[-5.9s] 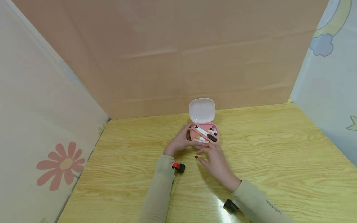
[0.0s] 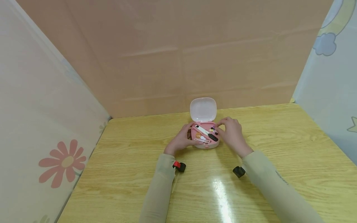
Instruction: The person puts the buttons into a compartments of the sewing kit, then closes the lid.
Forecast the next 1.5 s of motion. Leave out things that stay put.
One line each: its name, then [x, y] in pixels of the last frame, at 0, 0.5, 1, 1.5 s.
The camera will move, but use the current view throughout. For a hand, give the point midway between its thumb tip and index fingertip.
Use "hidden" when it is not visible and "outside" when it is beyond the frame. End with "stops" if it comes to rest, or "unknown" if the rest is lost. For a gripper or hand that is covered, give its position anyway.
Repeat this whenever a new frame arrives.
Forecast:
right hand: [219, 129] [217, 127] [221, 127] [230, 121]

